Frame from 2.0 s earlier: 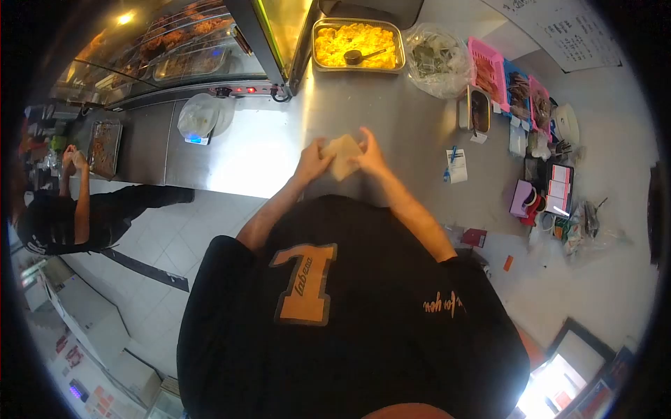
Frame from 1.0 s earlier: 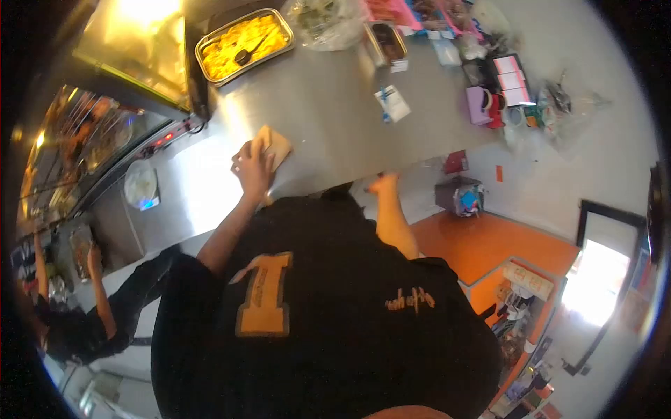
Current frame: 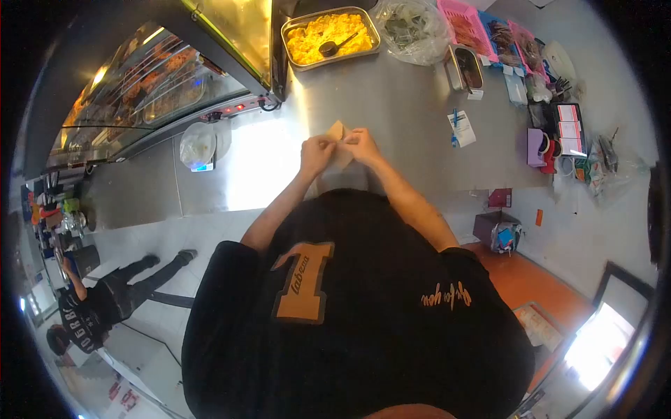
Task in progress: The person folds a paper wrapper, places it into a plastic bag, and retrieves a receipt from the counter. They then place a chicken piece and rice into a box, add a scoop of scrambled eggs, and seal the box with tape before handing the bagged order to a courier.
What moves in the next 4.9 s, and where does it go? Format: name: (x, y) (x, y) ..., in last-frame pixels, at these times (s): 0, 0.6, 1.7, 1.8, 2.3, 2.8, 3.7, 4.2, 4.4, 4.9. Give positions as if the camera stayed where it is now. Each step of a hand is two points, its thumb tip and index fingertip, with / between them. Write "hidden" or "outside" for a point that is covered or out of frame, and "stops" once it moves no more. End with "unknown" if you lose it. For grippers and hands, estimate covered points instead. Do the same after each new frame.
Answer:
brown paper food box: (339, 145) (343, 147) (493, 152) (500, 148) (508, 147) (508, 150) (509, 141) (512, 119) stops
small white order slip: (461, 129) (461, 129) (461, 129) (464, 129) (502, 155) (503, 152) (508, 143) (510, 126) (510, 120) (510, 120)
left hand: (334, 145)/(332, 143) (334, 141)/(336, 136) (463, 142)/(459, 129) (474, 137)/(475, 124) (519, 179)/(518, 156) (520, 173)/(518, 151) (511, 158)/(518, 139) (547, 146)/(546, 122) (569, 163)/(571, 145) (569, 203)/(580, 191)
right hand: (340, 147)/(344, 142) (342, 137)/(344, 135) (484, 160)/(503, 149) (495, 157)/(513, 148) (544, 158)/(541, 156) (530, 170)/(527, 171) (531, 145)/(524, 146) (565, 194)/(564, 191) (555, 192)/(555, 193) (568, 200)/(567, 200)

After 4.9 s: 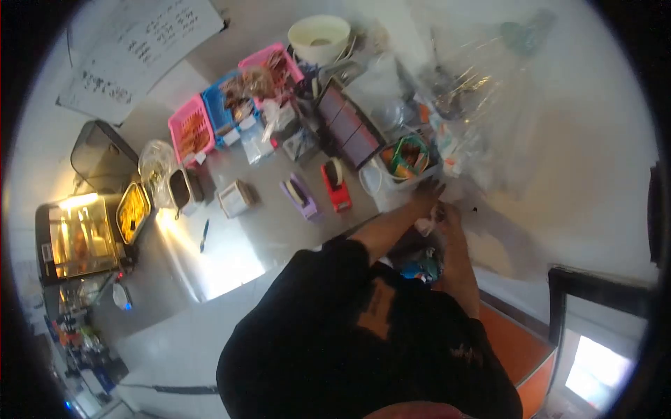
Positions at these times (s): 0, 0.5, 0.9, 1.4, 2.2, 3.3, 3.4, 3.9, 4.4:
clear plastic carrier bag: (435, 204) (484, 237) (369, 263) (286, 284) (265, 256) (221, 231) (251, 253) (212, 253) (214, 256)
left hand: (428, 215)/(443, 185) (445, 229)/(450, 205) (369, 252)/(379, 252) (269, 266)/(286, 258) (268, 283)/(268, 270) (202, 257)/(201, 245) (216, 277)/(219, 270) (176, 273)/(180, 267) (173, 265)/(187, 258)
right hand: (440, 204)/(439, 204) (533, 246)/(538, 245) (341, 286)/(354, 275) (272, 308)/(275, 292) (252, 273)/(261, 271) (242, 298)/(239, 288) (278, 287)/(281, 280) (233, 243)/(232, 221) (220, 211)/(229, 181)

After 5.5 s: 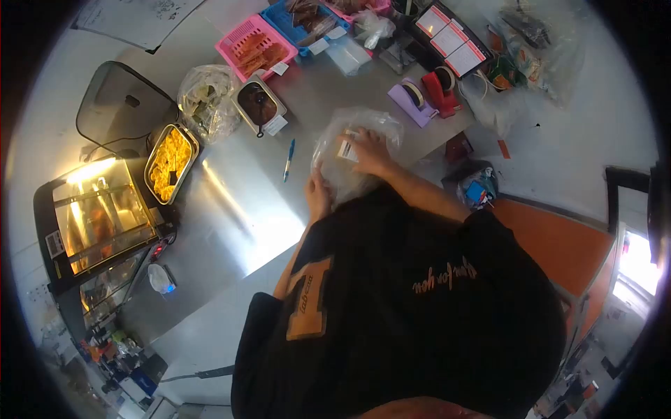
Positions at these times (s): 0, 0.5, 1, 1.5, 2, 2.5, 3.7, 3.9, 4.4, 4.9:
clear plastic carrier bag: (354, 152) (343, 157) (339, 159) (357, 127) (357, 127) (342, 158) (343, 104) (356, 128) (347, 159) (355, 124)
small clear plastic packet: hidden hidden hidden (380, 25) (416, 16) (307, 162) hidden hidden hidden hidden
left hand: (317, 168)/(321, 163) (315, 187)/(311, 188) (288, 174)/(281, 176) (323, 129)/(306, 117) (287, 141)/(253, 139) (291, 172)/(289, 170) (288, 108)/(280, 109) (331, 147)/(334, 142) (331, 159)/(320, 162) (331, 154)/(320, 139)
right hand: (351, 168)/(344, 135) (347, 172)/(328, 137) (371, 122)/(385, 116) (394, 26)/(395, 24) (425, 24)/(420, 24) (314, 168)/(315, 168) (394, 32)/(388, 28) (416, 29)/(420, 26) (363, 32)/(380, 19) (422, 38)/(425, 27)

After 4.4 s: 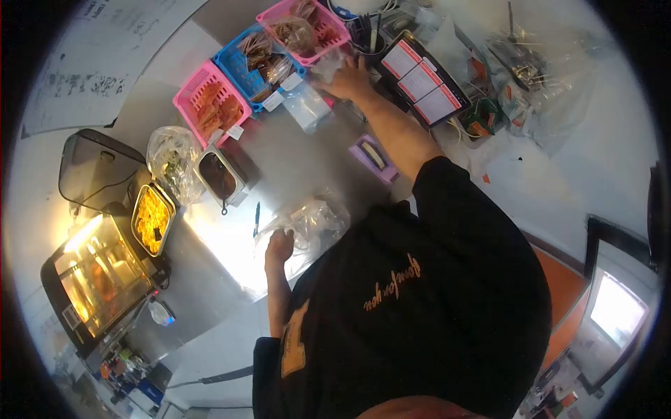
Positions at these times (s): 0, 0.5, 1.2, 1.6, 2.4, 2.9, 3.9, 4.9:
brown paper food box: (309, 223) (309, 223) (309, 223) (303, 229) (303, 211) hidden hidden (297, 189)
clear plastic carrier bag: (307, 228) (298, 234) (282, 248) (284, 275) (261, 250) (284, 236) (262, 213) (282, 205)
left hand: (291, 230)/(284, 229) (278, 265)/(266, 257) (242, 279)/(245, 283) (246, 292)/(235, 291) (282, 207)/(289, 193) (252, 215)/(264, 194) (267, 193)/(256, 178) (265, 197)/(271, 188)
right hand: (316, 87)/(338, 62) (385, 90)/(389, 72) (314, 222)/(315, 198) (336, 253)/(332, 234) (272, 267)/(259, 242) (336, 239)/(345, 196) (358, 97)/(354, 90) (300, 201)/(294, 186)

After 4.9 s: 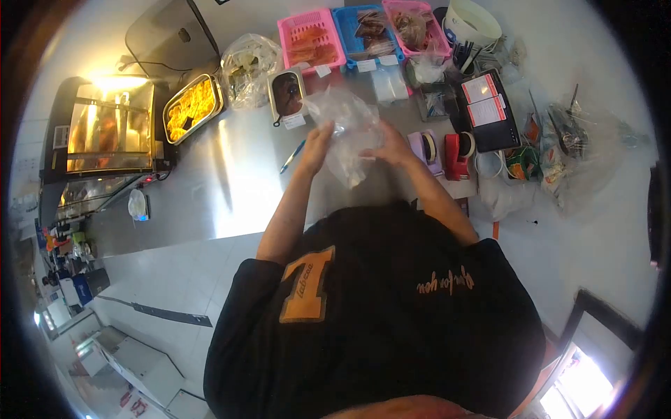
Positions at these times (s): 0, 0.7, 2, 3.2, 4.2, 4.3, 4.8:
brown paper food box: (351, 141) (357, 137) (368, 122) (359, 172) (355, 173) (358, 174) (354, 180)
clear plastic carrier bag: (347, 134) (352, 127) (343, 112) (339, 157) (346, 184) stops
left hand: (332, 124)/(337, 123) (350, 140)/(349, 133) (331, 76)/(345, 83) (350, 172)/(349, 176) (342, 175)/(343, 167) (342, 179)/(344, 171) (337, 176)/(341, 169)
right hand: (364, 139)/(364, 126) (360, 134)/(367, 121) (403, 145)/(402, 111) (432, 90)/(433, 87) (409, 105)/(403, 100) (368, 148)/(362, 142) (359, 171)/(358, 172)

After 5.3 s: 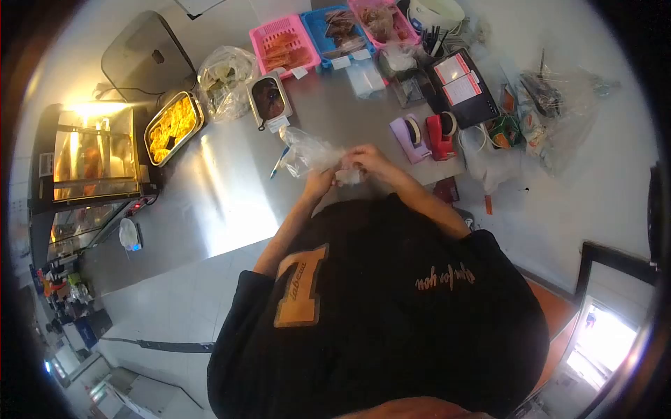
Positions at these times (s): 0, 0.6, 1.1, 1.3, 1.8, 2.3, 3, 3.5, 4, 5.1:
brown paper food box: (348, 170) (347, 170) (341, 183) (336, 133) (340, 151) stops
clear plastic carrier bag: (320, 157) (319, 160) (336, 177) (327, 121) stops
long printed receipt: hidden hidden hidden hidden outside (496, 418) (468, 376) (400, 258) (378, 187) (389, 170)
left hand: (338, 164)/(340, 162) (335, 163)/(339, 161) (331, 170)/(334, 161) (336, 146)/(334, 138) (371, 213)/(370, 197) (447, 325)/(456, 316) (478, 347)/(486, 328) (386, 210)/(399, 201) (367, 154)/(379, 156) (382, 160)/(386, 160)
right hand: (346, 158)/(344, 159) (342, 166)/(342, 164) (353, 147)/(358, 144) (373, 155)/(378, 151) (522, 394)/(522, 390) outside (431, 368)/(434, 359) (451, 163)/(453, 160) (422, 150)/(420, 150) (424, 151)/(426, 152)

